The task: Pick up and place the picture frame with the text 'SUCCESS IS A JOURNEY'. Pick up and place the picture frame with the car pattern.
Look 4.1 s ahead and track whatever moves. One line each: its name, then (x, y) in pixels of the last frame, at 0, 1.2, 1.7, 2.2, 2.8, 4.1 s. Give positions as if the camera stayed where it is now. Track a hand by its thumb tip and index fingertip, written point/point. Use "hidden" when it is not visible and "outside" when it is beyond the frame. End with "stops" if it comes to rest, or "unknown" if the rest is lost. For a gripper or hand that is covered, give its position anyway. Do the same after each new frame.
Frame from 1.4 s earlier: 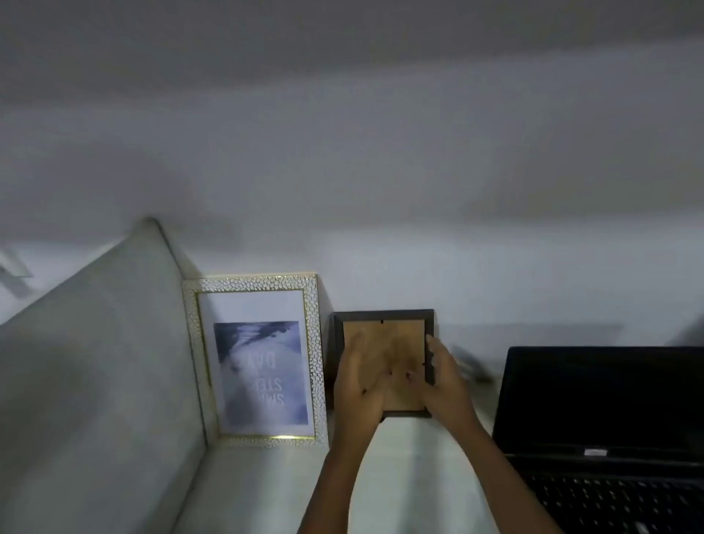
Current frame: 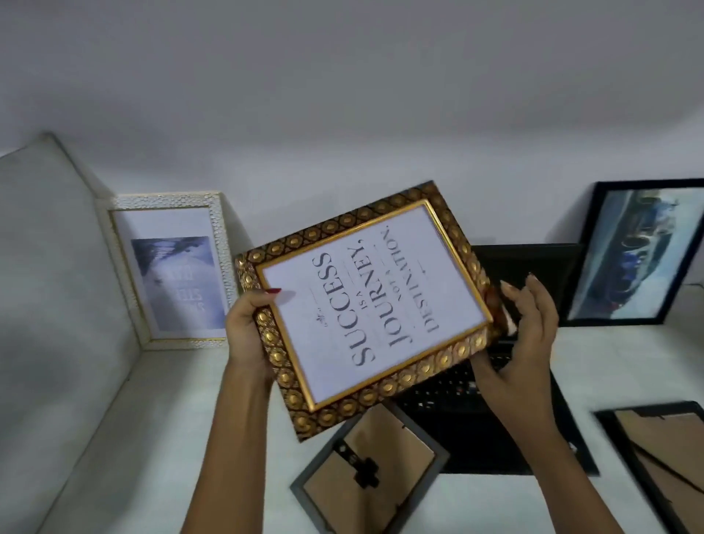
ornate gold 'Success is a journey' frame: (372, 310) outside outside (579, 270) (572, 272) hidden
black frame with car picture: (638, 253) (650, 236) (700, 144) (649, 98) (641, 111) outside
left hand: (292, 285)/(305, 289) (610, 238)/(572, 229) (636, 151)/(638, 143) (601, 111)/(606, 100) (593, 125)/(592, 114) (587, 254)/(566, 253)
right hand: (465, 343)/(493, 283) outside outside (604, 270)/(607, 262) (599, 269)/(609, 267) outside

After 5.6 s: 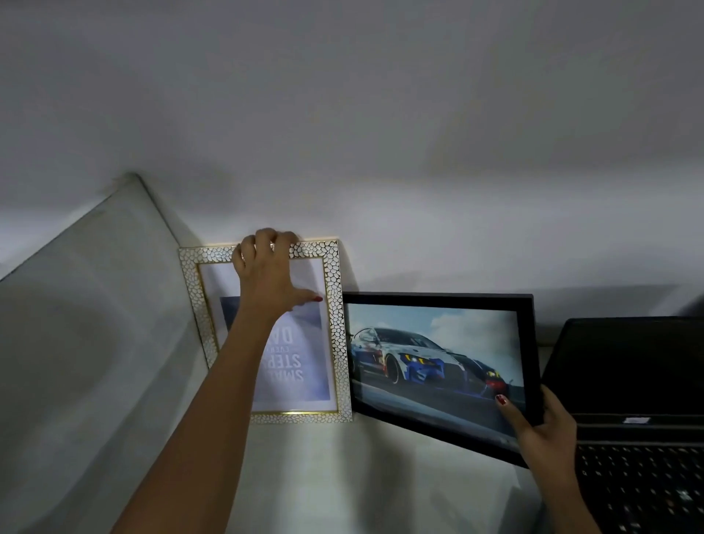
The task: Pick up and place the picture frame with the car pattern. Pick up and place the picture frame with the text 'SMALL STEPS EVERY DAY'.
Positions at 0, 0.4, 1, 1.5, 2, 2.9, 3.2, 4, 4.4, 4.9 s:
black frame with car picture: (435, 369) (422, 365) (394, 343) (375, 339) (344, 333) stops
white and gold 'Small steps every day' frame: (273, 333) (270, 335) (264, 343) (257, 359) (303, 386) outside outside outside outside outside
left hand: (324, 299)/(293, 243) (310, 301)/(281, 249) (307, 301)/(270, 260) (292, 317)/(264, 296) (167, 334)/(131, 349) (656, 434)/(628, 410) outside outside outside outside
right hand: (496, 398)/(502, 390) (476, 393)/(482, 382) (431, 361)/(438, 348) (415, 353)/(444, 334) (456, 467)/(490, 423) outside outside outside outside outside

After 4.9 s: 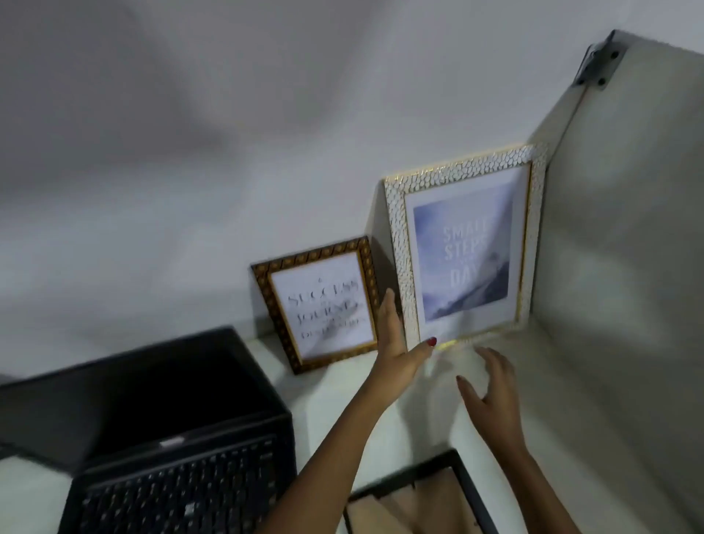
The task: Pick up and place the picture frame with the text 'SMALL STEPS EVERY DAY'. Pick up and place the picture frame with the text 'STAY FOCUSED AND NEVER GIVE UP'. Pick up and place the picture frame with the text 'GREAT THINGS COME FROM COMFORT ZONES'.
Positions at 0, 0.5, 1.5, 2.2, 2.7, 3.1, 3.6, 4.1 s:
dark brown 'Stay focused and never give up' frame: (418, 503) outside outside outside outside outside stops
gray-backed 'Great things' frame: outside outside outside outside outside outside outside (355, 527)
left hand: (433, 350)/(395, 298) outside outside outside outside outside outside (256, 470)/(287, 489)
right hand: (460, 385)/(473, 359) outside/(486, 509) (315, 523)/(353, 430) outside outside outside outside outside/(428, 533)

